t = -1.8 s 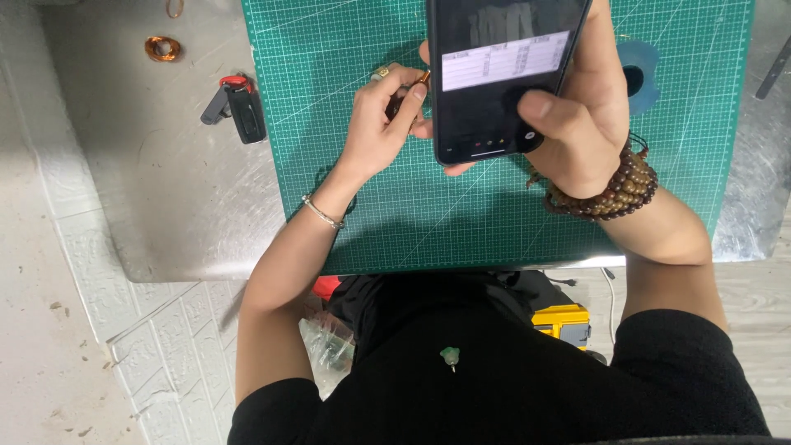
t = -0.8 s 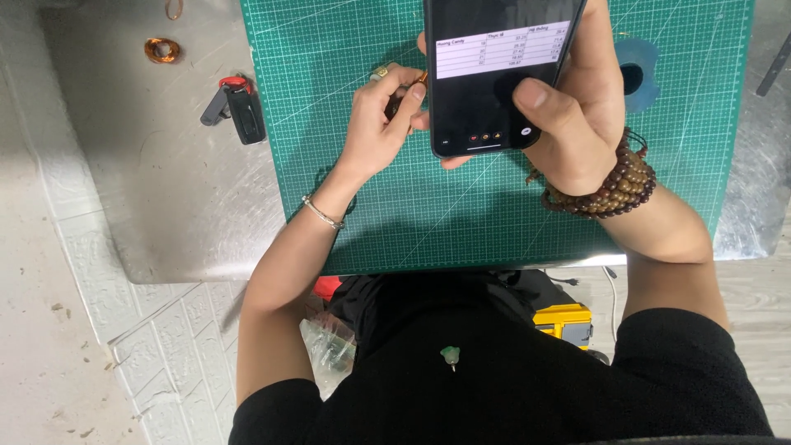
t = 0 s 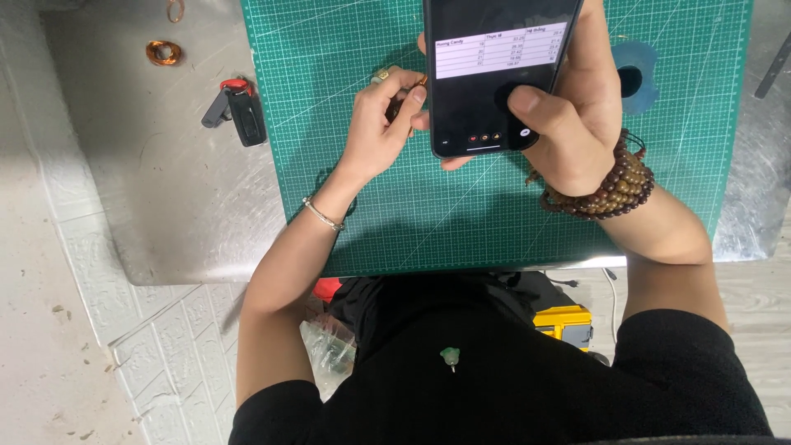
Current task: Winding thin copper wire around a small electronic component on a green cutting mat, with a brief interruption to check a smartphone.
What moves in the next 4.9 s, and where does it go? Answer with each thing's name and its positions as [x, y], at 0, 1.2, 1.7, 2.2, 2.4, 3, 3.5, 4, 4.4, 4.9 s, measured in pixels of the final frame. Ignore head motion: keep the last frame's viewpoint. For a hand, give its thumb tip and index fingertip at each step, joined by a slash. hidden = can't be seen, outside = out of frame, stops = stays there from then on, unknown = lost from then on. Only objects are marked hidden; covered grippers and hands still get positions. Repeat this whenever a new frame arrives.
black smartphone: [499, 56] [504, 53] [504, 50] [507, 52] [509, 52] [512, 49] [515, 53] [520, 54] stops
right hand: [521, 89]/outside [520, 93]/outside [523, 87]/outside [507, 115]/outside [512, 104]/outside [540, 94]/outside [524, 105]/outside [546, 86]/outside [546, 85]/outside [549, 75]/outside

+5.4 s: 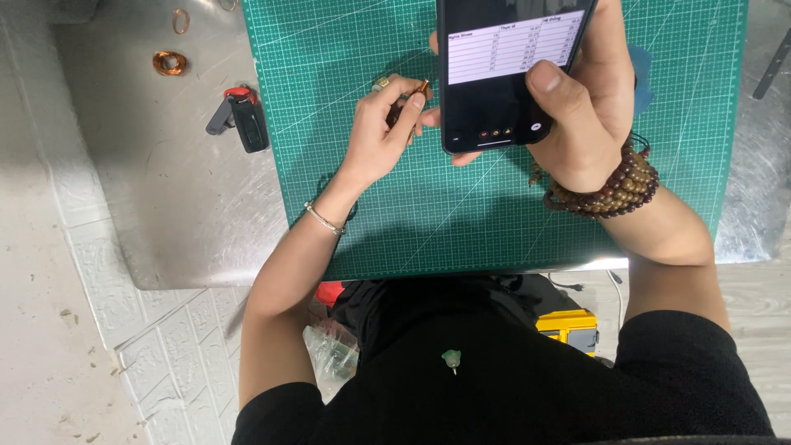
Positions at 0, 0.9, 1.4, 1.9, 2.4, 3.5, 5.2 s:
black smartphone: [513, 51] [507, 48] [506, 49] [504, 49] outside outside hidden
right hand: [543, 70]/outside [509, 107]/outside [511, 114]/outside [507, 111]/outside outside [506, 18]/outside unknown

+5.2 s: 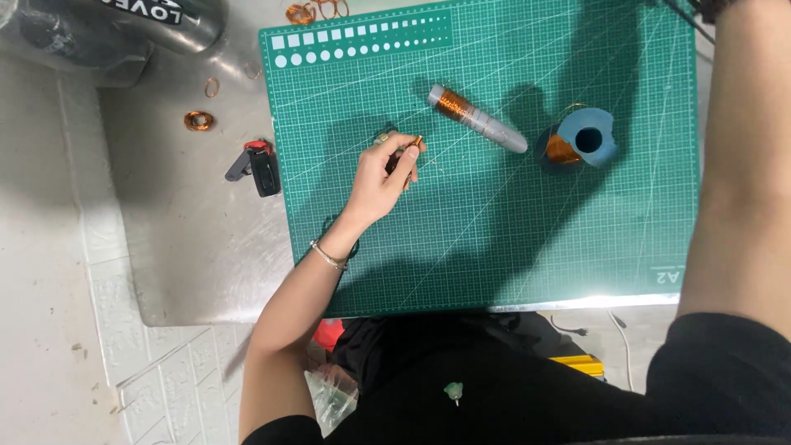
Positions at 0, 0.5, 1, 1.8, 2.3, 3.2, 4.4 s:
small copper-wound component: [400, 157] [402, 157] [393, 163] [402, 186] [396, 190] [404, 193] [417, 191]
left hand: [413, 148]/[425, 148] [414, 148]/[426, 148] [404, 155]/[416, 152] [406, 167]/[419, 161] [401, 169]/[413, 163] [409, 176]/[418, 170] [425, 175]/[432, 161]

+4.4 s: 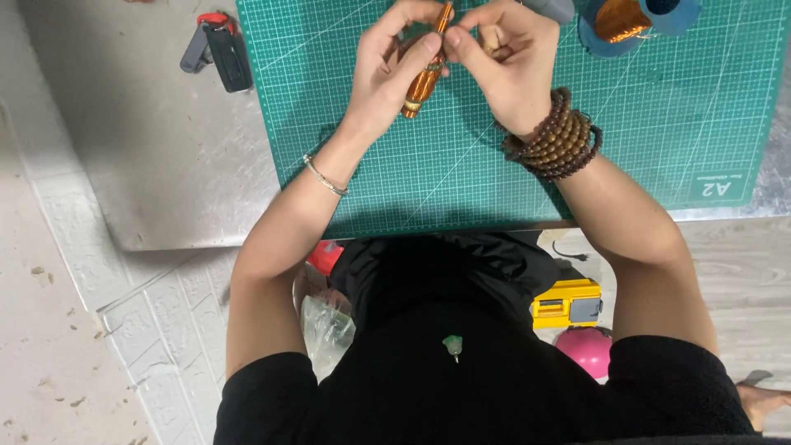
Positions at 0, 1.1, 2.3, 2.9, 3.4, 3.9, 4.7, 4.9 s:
left hand: [441, 38]/[450, 17] [433, 52]/[434, 39] [443, 50]/[461, 19] [451, 51]/[445, 36] [445, 43]/[457, 26] [443, 45]/[452, 22] [444, 44]/[447, 19] [446, 44]/[447, 15]
right hand: [453, 31]/[453, 35] [441, 51]/[446, 54] [458, 37]/[466, 41] [451, 39]/[459, 44] [454, 34]/[460, 40] [455, 37]/[463, 43] [459, 38]/[465, 43] [463, 33]/[465, 42]

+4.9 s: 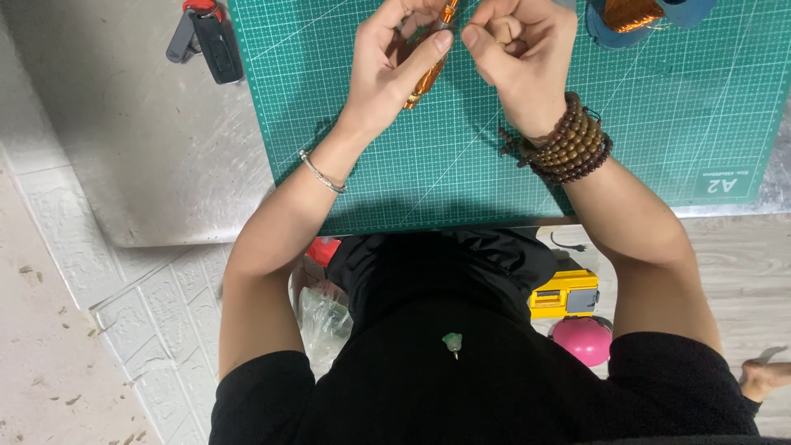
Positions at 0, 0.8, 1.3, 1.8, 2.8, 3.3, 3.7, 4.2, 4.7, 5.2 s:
small copper-wound component: [431, 54] [434, 55] [434, 34] [428, 51] [436, 41] stops
left hand: [449, 36]/[450, 5] [443, 30]/[460, 9] [453, 42]/[457, 9] [447, 44]/[445, 12] [440, 38]/[455, 16] [447, 38]/[458, 20] [446, 36]/[460, 25] [452, 53]/[459, 25] [448, 46]/[457, 21] [449, 43]/[455, 19]
right hand: [467, 24]/[468, 34] [456, 19]/[464, 31] [454, 20]/[462, 29] [450, 22]/[454, 24] [455, 28]/[459, 29] [453, 31]/[462, 40] [455, 36]/[463, 43] [456, 31]/[459, 36] stops

